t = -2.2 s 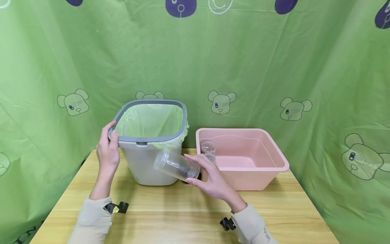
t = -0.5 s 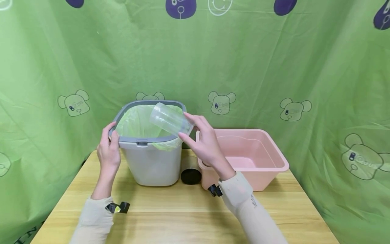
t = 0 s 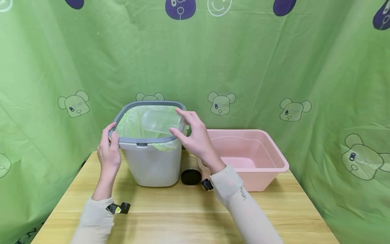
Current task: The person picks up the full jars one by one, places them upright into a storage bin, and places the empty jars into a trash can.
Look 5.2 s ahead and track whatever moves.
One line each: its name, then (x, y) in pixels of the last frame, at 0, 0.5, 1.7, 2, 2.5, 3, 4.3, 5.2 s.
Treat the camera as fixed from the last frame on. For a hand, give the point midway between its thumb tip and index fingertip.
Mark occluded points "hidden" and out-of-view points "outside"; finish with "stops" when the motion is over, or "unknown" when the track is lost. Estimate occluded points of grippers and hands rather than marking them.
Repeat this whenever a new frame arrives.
clear jar with black lid: (191, 170) (191, 170) (191, 170) (191, 170) (191, 170) (191, 170) (187, 178) (181, 190)
right hand: (183, 119) (173, 121) (171, 127) (172, 128) (183, 129) (196, 144) (190, 184) (189, 186)

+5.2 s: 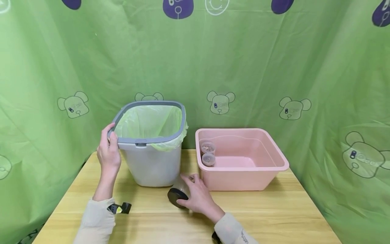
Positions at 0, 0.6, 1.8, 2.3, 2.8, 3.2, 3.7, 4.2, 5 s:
clear jar with black lid: (181, 190) (178, 189) (183, 166) (186, 149) (179, 127) (172, 120) (168, 118) (164, 120) (168, 130)
right hand: (189, 186) (185, 183) (195, 160) (200, 145) (194, 124) (186, 116) (182, 115) (177, 117) (179, 119)

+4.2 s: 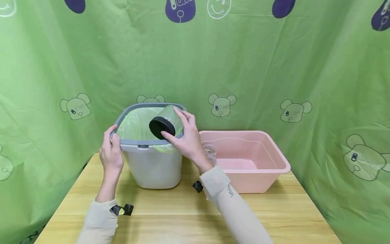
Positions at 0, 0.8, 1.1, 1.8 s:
clear jar with black lid: (166, 122) (170, 132) (170, 135) hidden

